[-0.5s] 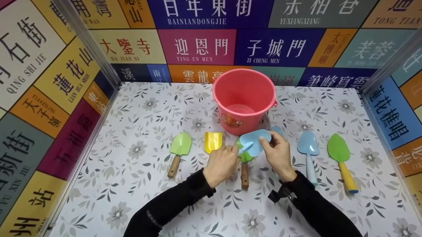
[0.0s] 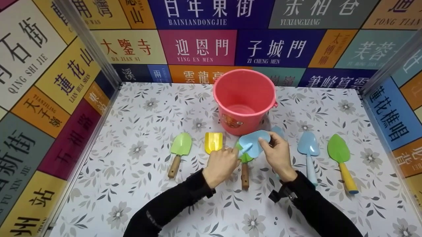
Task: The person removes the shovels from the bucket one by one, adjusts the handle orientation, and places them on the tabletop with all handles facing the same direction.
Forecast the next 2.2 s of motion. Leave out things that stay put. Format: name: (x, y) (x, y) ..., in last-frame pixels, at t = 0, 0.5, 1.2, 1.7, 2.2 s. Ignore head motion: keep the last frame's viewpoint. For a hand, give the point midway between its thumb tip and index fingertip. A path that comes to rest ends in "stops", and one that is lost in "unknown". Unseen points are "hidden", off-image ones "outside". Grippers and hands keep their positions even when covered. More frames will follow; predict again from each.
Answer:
light blue toy shovel: (251, 144) (236, 143) (165, 136) (153, 144) hidden
left hand: (241, 153) (229, 153) (169, 151) (155, 156) unknown
right hand: (264, 133) (267, 138) (298, 157) (309, 159) unknown

